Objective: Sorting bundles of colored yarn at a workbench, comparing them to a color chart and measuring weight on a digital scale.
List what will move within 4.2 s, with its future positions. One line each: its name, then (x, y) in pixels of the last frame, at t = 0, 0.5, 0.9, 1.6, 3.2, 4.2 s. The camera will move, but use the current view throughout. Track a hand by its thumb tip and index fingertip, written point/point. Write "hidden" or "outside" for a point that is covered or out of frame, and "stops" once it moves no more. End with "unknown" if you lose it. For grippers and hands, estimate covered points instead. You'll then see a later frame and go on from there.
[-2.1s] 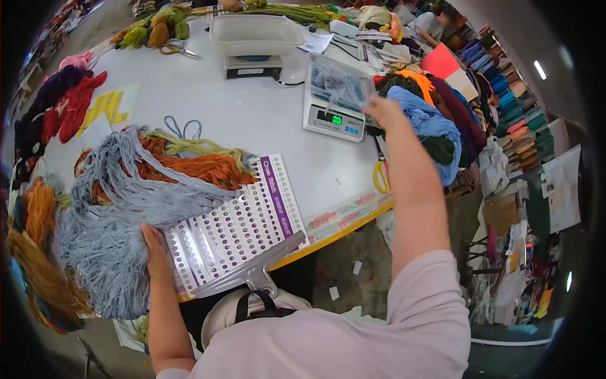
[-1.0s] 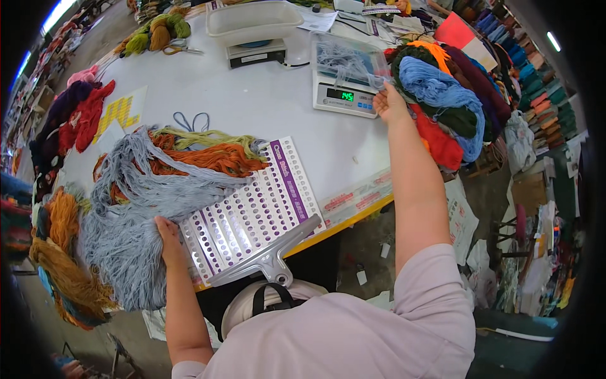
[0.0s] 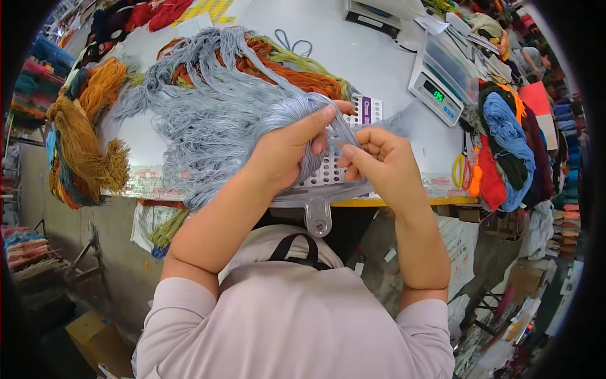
large light blue yarn hank: (270, 121) (275, 125) (277, 123) (285, 120) (293, 115) (255, 114)
thin light blue yarn bundle: (350, 137) (350, 135) (350, 134) (351, 129) (369, 126) (427, 149)
left hand: (334, 112)/(346, 110) (339, 139)/(342, 103) (331, 137)/(344, 104) (349, 139)/(353, 102) (312, 141)/(343, 130) (325, 108)/(326, 104)
right hand: (349, 150)/(345, 150) (358, 150)/(350, 153) (357, 150)/(349, 152) (357, 146)/(350, 147) (381, 149)/(365, 143) (396, 113)/(383, 114)

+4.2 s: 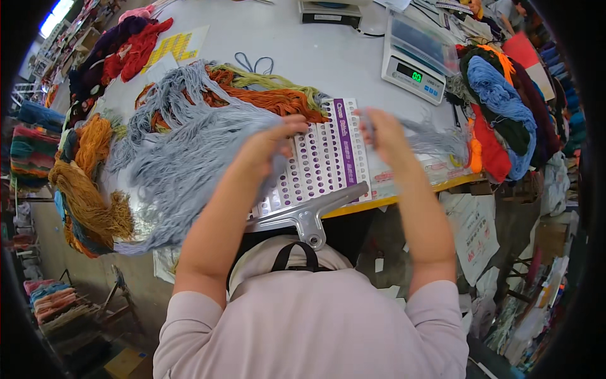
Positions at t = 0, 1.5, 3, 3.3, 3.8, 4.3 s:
large light blue yarn hank: (227, 147) (248, 133) (248, 164) (221, 185) (217, 186) (170, 159)
thin light blue yarn bundle: (412, 137) (382, 137) (282, 121) (273, 129) (266, 132) (234, 115)
left hand: (292, 125)/(295, 119) (310, 116)/(310, 122) (238, 114)/(235, 112) (203, 135)/(200, 135) (191, 133)/(193, 136) (128, 96)/(131, 100)
right hand: (371, 108)/(359, 112) (332, 134)/(331, 122) (330, 133)/(332, 125) (339, 119)/(341, 119) (337, 119)/(337, 118) (324, 127)/(326, 117)

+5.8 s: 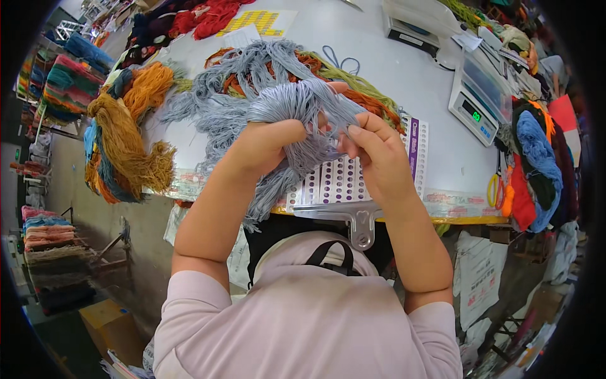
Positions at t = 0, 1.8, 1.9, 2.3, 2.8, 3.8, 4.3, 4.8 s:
large light blue yarn hank: (289, 104) (224, 148) (223, 152) (227, 146) (222, 142) (230, 136) (333, 136) (334, 130)
thin light blue yarn bundle: (341, 116) hidden (515, 57) (485, 91) (483, 92) (493, 100) (479, 136) (456, 135)
left hand: (302, 138)/(335, 87) (269, 124)/(275, 127) (267, 126)/(273, 129) (272, 123)/(278, 126) (268, 123)/(274, 125) (262, 117)/(267, 119) (402, 142)/(399, 138) (396, 139)/(396, 142)

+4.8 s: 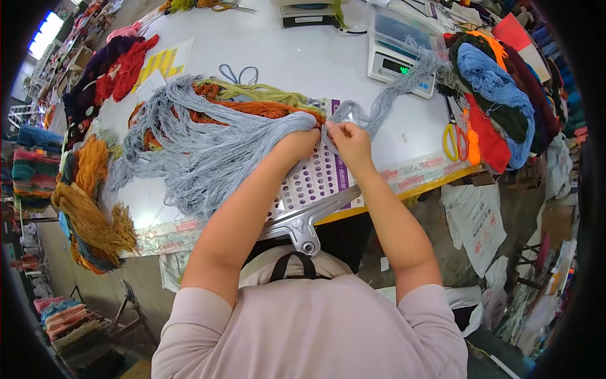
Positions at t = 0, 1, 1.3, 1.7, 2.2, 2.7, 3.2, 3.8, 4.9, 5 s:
large light blue yarn hank: (251, 147) (252, 148) (255, 144) (247, 123) (255, 124) (256, 137) (253, 120) (212, 191) (172, 218) (151, 205)
thin light blue yarn bundle: (383, 102) (378, 109) (378, 110) (370, 108) (370, 106) (363, 103) (330, 115) (269, 144) (210, 152) hidden
left hand: (318, 132)/(320, 134) (327, 129)/(329, 137) (326, 129)/(327, 136) (272, 107)/(280, 112) (306, 115)/(307, 112) (322, 129)/(322, 117) (292, 125)/(289, 111) (186, 147)/(193, 148) (151, 146)/(160, 140) (181, 225)/(193, 233)
right hand: (329, 127)/(331, 132) (333, 134)/(334, 132) (333, 136)/(334, 127) (337, 137)/(338, 130) (332, 131)/(339, 125) (341, 118)/(346, 120) (337, 133)/(340, 131) (343, 127)/(342, 122) (245, 136)/(247, 91) (175, 204)/(141, 150)

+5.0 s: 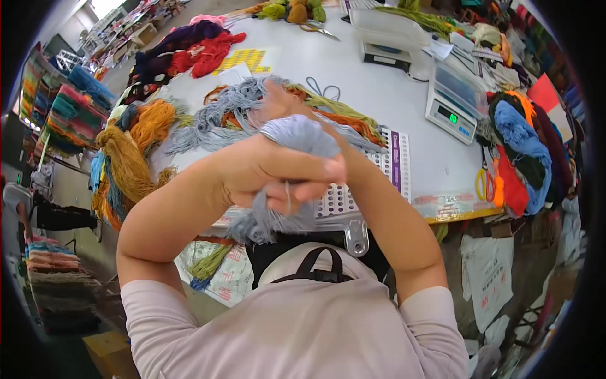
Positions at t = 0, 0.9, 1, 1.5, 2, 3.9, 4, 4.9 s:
large light blue yarn hank: (298, 137) (279, 26) (331, 27) (368, 199) (476, 160) (549, 134) stops
left hand: (328, 157)/(323, 172) (270, 22)/outside (340, 30)/outside (324, 294)/(435, 215) (527, 144)/(549, 138) (444, 218)/(453, 210) stops
right hand: (290, 157)/(279, 102) (385, 173)/(368, 137) (410, 158)/(398, 123) (439, 212)/(438, 179) (477, 246)/(481, 225) (555, 160)/(558, 162) (544, 147)/(551, 151) (539, 160)/(545, 157)

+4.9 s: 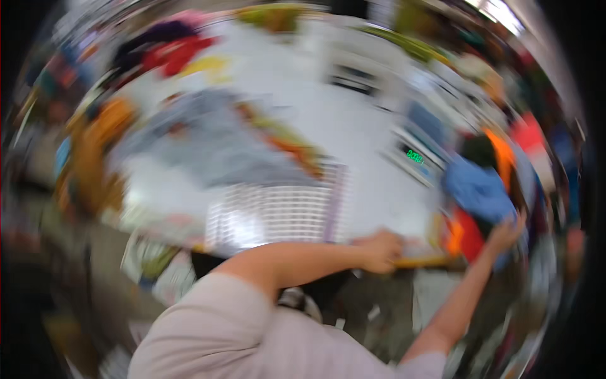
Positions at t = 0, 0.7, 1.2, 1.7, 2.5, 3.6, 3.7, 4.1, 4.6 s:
golden brown yarn hank: hidden (115, 159) (135, 144) (154, 214) (165, 213) (176, 222) (177, 224) (180, 227) (175, 219)
left hand: (389, 265)/(395, 258) (84, 135)/(75, 142) (118, 161)/(112, 153) (167, 235)/(161, 216) (190, 214)/(197, 227) (162, 208)/(192, 208) (163, 210)/(194, 208) (163, 213)/(194, 209) (154, 205)/(180, 201)
right hand: (511, 212)/(520, 209) (410, 223)/(421, 212) (229, 206)/(233, 179) (177, 241)/(166, 217) (193, 205)/(190, 198) (183, 226)/(183, 226) (184, 225)/(183, 226) (185, 232)/(187, 229) (184, 227)/(184, 224)

